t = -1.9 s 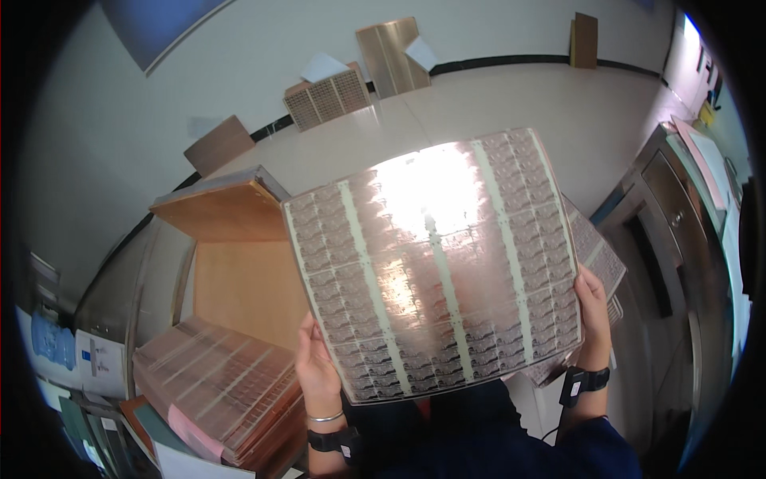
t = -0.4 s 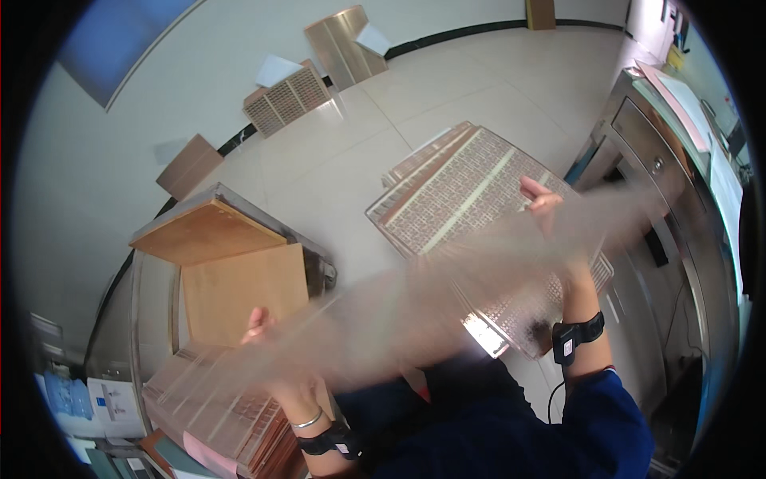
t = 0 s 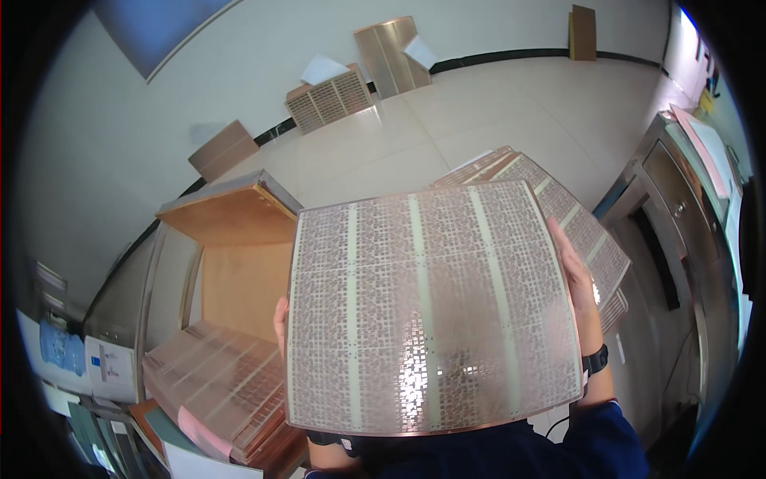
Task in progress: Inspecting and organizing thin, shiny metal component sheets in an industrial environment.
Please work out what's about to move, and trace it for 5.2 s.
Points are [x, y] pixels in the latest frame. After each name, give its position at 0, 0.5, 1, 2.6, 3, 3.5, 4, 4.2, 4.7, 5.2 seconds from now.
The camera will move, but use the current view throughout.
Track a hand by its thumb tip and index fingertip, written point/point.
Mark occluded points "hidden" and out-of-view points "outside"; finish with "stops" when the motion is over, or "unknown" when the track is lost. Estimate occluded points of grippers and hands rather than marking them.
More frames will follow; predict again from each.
patterned shiny copper sheet: [429, 299] [406, 217] [391, 229] [457, 287] [363, 243] [346, 242] [231, 270] [234, 294] [213, 382] [213, 382]
patterned shiny copper sheet: [560, 222] [560, 222] [560, 222] [560, 222] [560, 222] [560, 222] [560, 222] [560, 222] [560, 222] [528, 256]
left hand: [283, 306]/[304, 291] [332, 325]/[351, 301] [314, 323]/[319, 305] [341, 319]/[347, 295] [307, 322]/[299, 294] [297, 328]/[285, 307] [272, 346]/[257, 335] [299, 345]/[300, 330] [330, 349]/[339, 342] [451, 350]/[465, 341]
right hand: [563, 250]/[547, 235] [536, 265]/[526, 245] [585, 259]/[567, 242] [582, 295]/[578, 279] [561, 288]/[548, 275] [529, 303]/[515, 292] [340, 292]/[338, 289] [300, 304]/[302, 304] [350, 330]/[329, 318] [587, 262]/[590, 246]

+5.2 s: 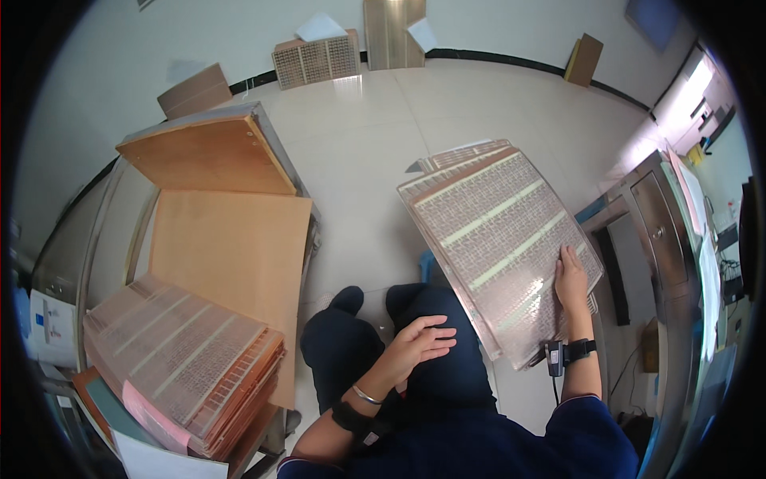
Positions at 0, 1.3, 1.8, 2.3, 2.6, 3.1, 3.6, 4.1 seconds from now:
patterned shiny copper sheet: [509, 245] [411, 238] [398, 234] [389, 173] [374, 217] [378, 243] [393, 308] [372, 280]
left hand: [434, 329]/[446, 320] [310, 302]/[312, 285] [294, 298]/[296, 280] [305, 303]/[321, 277] [277, 305]/[280, 282] [247, 312]/[251, 293] [227, 293]/[239, 275] [254, 299]/[281, 273]
right hand: [561, 261]/[565, 247] [539, 261]/[523, 252] [522, 262]/[505, 249] [480, 285]/[467, 263] [569, 247]/[552, 231] [525, 280]/[516, 265] [543, 232]/[541, 221] [512, 250]/[499, 252]

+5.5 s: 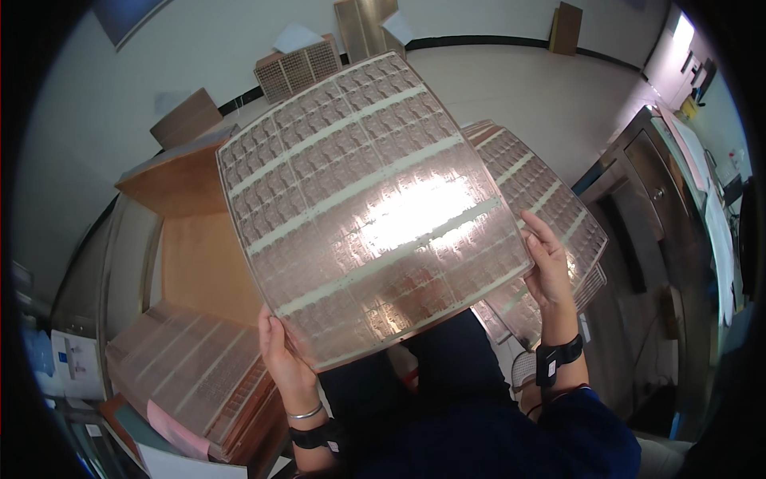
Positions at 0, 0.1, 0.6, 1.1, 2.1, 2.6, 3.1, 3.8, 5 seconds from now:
patterned shiny copper sheet: [365, 210] [363, 215] [363, 213] [377, 206] [376, 252] [380, 249] [381, 250] [391, 268] [376, 293]
left hand: [270, 318]/[275, 296] [270, 318]/[274, 295] [267, 318]/[270, 296] [234, 319]/[250, 287] [258, 327]/[265, 316] [260, 326]/[264, 313] [265, 324]/[266, 313] [266, 327]/[266, 314] [258, 262]/[285, 241]
right hand: [531, 237]/[522, 214] [529, 238]/[520, 215] [524, 247]/[515, 218] [503, 258]/[488, 244] [534, 262]/[518, 253] [531, 273]/[514, 270] [523, 262]/[506, 250] [520, 245]/[500, 231] [489, 245]/[466, 243]

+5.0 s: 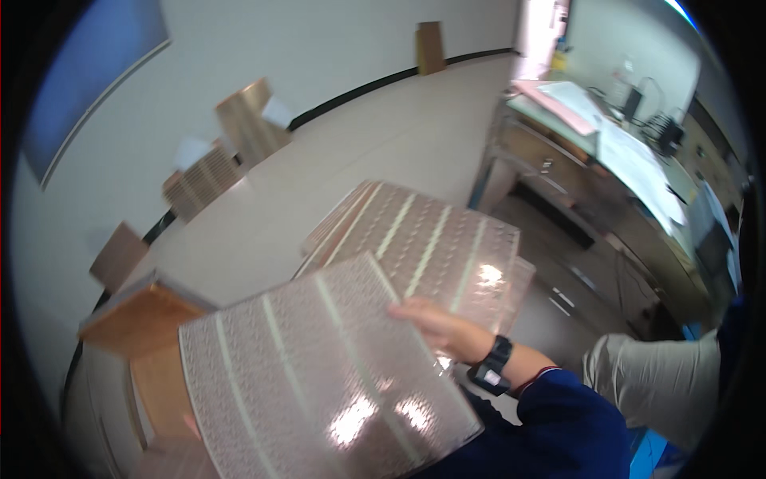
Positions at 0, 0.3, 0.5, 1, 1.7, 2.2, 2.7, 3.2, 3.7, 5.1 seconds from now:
patterned shiny copper sheet: [311, 377] [294, 315] [280, 285] [280, 307] [266, 292] [279, 316] [283, 338] [322, 380] [311, 379] [261, 333]
left hand: [211, 381]/[226, 357] [247, 392]/[258, 369] [273, 408]/[264, 384] [244, 421]/[234, 403] [220, 439]/[221, 405] [254, 425]/[253, 405] [234, 438]/[232, 418] [221, 433]/[213, 425] [212, 419]/[226, 397] [237, 437]/[232, 420]
right hand: [391, 302]/[375, 306] [396, 286]/[374, 284] [387, 312]/[367, 301] [443, 281]/[415, 273] [404, 314]/[383, 302] [453, 263]/[435, 251] [432, 306]/[418, 295] [417, 262]/[413, 259] [412, 280]/[395, 281] [374, 371]/[351, 353]

